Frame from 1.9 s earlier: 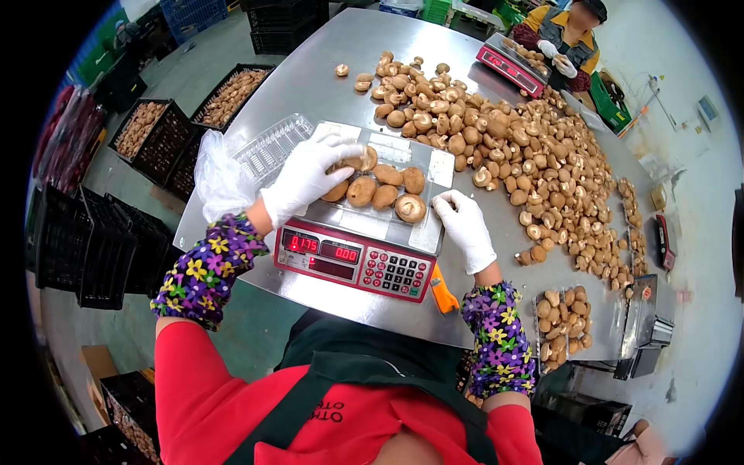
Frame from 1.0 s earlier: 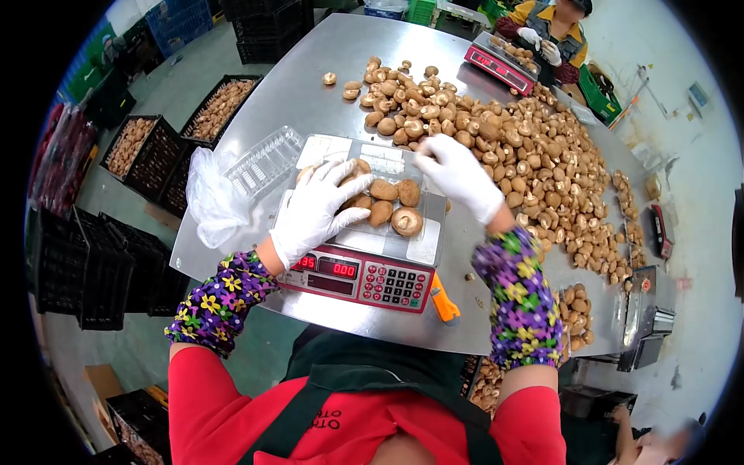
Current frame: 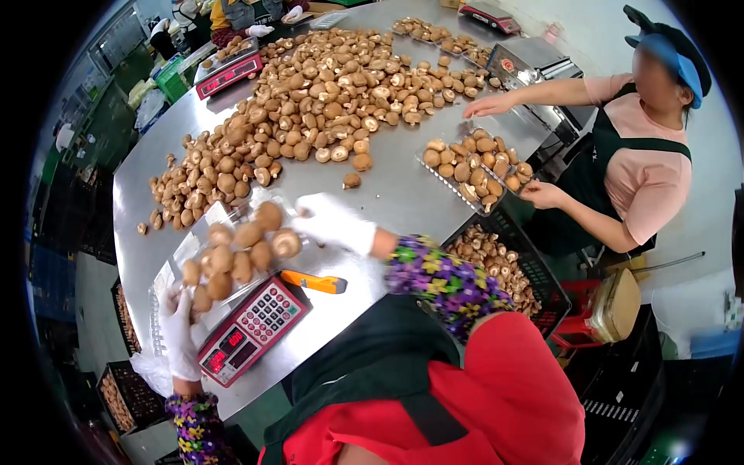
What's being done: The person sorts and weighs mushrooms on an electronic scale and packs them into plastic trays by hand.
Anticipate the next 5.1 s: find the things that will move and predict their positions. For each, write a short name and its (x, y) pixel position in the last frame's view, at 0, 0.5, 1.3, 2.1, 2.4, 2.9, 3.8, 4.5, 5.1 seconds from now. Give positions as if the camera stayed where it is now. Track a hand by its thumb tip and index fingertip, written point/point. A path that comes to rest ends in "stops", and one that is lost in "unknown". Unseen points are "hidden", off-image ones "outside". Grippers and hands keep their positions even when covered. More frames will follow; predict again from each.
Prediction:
clear plastic tray of mushrooms: (238, 253) (427, 220) (432, 181) stops
round brown mushroom: hidden hidden hidden (365, 277) (408, 222) (436, 268) hidden hidden hidden
left hand: (184, 291)/(185, 287) (375, 204)/(374, 200) (173, 315)/(171, 305) (363, 273)/(362, 252) (399, 217)/(404, 207) (437, 265)/(436, 257) (345, 163)/(337, 156) (447, 169)/(444, 142) (141, 352)/(143, 347)
right hand: (291, 225)/(301, 226) (478, 238)/(480, 243) (487, 214)/(485, 215) (427, 200)/(427, 185) (433, 206)/(432, 196) (421, 203)/(411, 175) (493, 260)/(495, 247) (489, 264)/(489, 254) (402, 250)/(393, 243)

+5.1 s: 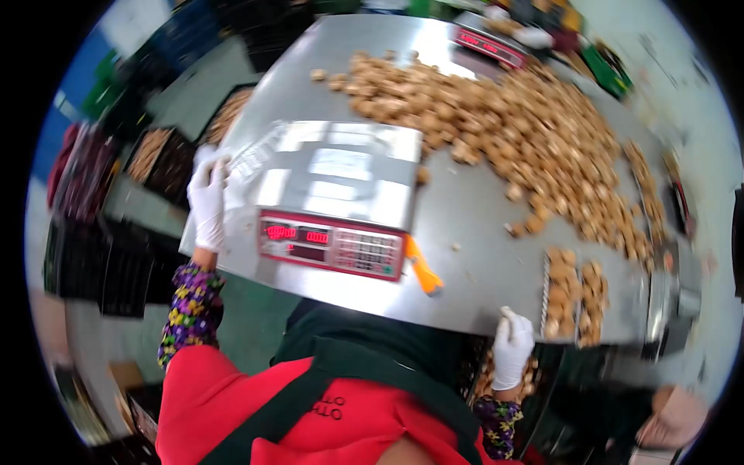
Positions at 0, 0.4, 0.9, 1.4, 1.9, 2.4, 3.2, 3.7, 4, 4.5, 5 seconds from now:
clear plastic tray: hidden hidden hidden hidden (261, 148) (336, 189) stops
stack of empty clear plastic trays: (253, 157) (251, 153) (256, 154) (257, 137) (256, 142) stops
pair of brown mushrooms: hidden hidden hidden hidden (544, 218) (499, 174) (354, 195) stops
brown mushroom with pale stem: hidden hidden hidden hidden hidden hidden (426, 122) (466, 128) (436, 120) (467, 170) (470, 220)
large brown mushroom: hidden hidden hidden hidden hidden hidden hidden (406, 78) (406, 73) (418, 127) (447, 219)
left hand: (222, 161)/(229, 158) (253, 162)/(253, 161) (252, 171)/(253, 173) (252, 164)/(244, 161) (241, 125)/(235, 130) (325, 223)/(317, 198) (370, 80)/(374, 72) (406, 84)/(407, 80) (392, 67)/(410, 61) (407, 105)/(432, 112) (445, 188)/(468, 203)
right hand: (505, 321)/(507, 310) (519, 205)/(540, 189) (514, 216)/(525, 205) (513, 215)/(521, 207) (523, 217)/(542, 210) (491, 176)/(497, 161) (420, 129)/(433, 111) (477, 123)/(467, 116) (438, 100)/(435, 99) (468, 150)/(464, 159) (456, 233)/(472, 203)

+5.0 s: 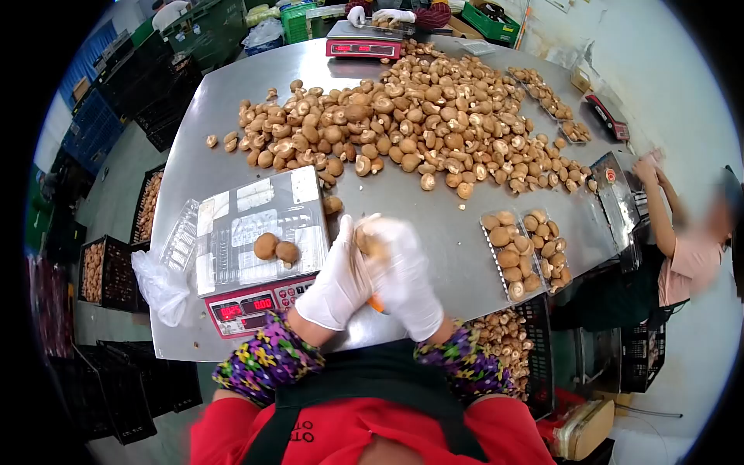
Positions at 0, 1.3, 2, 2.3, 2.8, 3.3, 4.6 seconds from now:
large brown mushroom: (362, 242) (235, 243) (235, 243) (235, 243) (235, 243) hidden hidden
handful of brown mushrooms: hidden hidden (359, 118) (362, 122) (213, 146) (203, 251) (209, 222)
handful of small brown mushrooms: hidden hidden (411, 167) (417, 161) (369, 179) (264, 233) (281, 235)
left hand: (348, 215)/(375, 219) (232, 183)/(235, 161) (363, 136)/(368, 107) (359, 138)/(374, 112) (196, 117)/(221, 122) (231, 257)/(220, 218) (200, 235)/(191, 208)
right hand: (364, 260)/(369, 224) (405, 161)/(404, 144) (409, 177)/(405, 157) (412, 170)/(410, 153) (370, 157)/(358, 157) (256, 236)/(256, 204) (362, 146)/(371, 142)

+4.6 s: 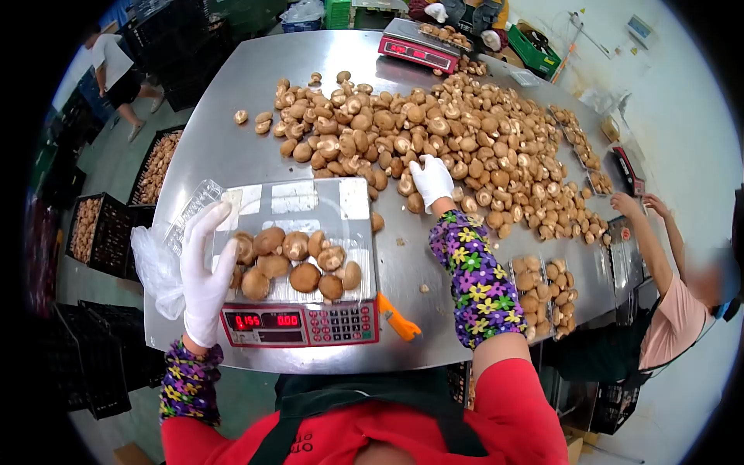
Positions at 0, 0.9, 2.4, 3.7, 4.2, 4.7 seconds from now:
brown mushroom with white stem: hidden (330, 140) (238, 250) stops
small brown mushroom: (418, 166) (414, 226) hidden hidden hidden hidden
left hand: (233, 244)/(227, 210) (310, 113)/(339, 125) (349, 371)/(348, 352) (206, 342)/(193, 335) unknown
right hand: (412, 164)/(421, 161) (430, 223)/(408, 219) (507, 383)/(515, 367) (416, 205)/(417, 188) unknown

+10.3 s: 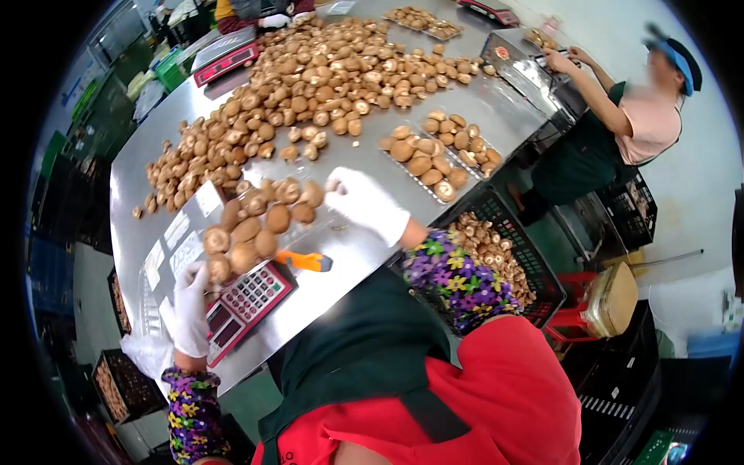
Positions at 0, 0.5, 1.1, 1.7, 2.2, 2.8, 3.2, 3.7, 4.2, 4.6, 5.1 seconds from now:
clear plastic tray: (262, 223) (448, 141) (442, 143) stops
stack of empty clear plastic trays: (153, 303) (153, 303) (153, 303) (149, 296) (149, 289) (132, 282) (146, 282) (145, 269) (139, 268) (119, 268) (136, 326)
left hand: (206, 263)/(209, 266) (392, 135)/(392, 139) (352, 218)/(355, 208) (160, 306)/(161, 308) (154, 302)/(155, 301) (159, 289)/(152, 297) (158, 275)/(157, 281) (149, 280)/(147, 282) (154, 274)/(149, 279) (128, 261)/(122, 263) (105, 333)/(109, 324)
right hand: (329, 199)/(333, 194) (495, 160)/(496, 161) (483, 174)/(484, 166) (361, 214)/(355, 210) (361, 214)/(356, 210) (361, 213)/(356, 210) (361, 213)/(356, 211) (361, 212)/(356, 210) (361, 213)/(358, 210) (343, 203)/(337, 192) (131, 315)/(127, 288)

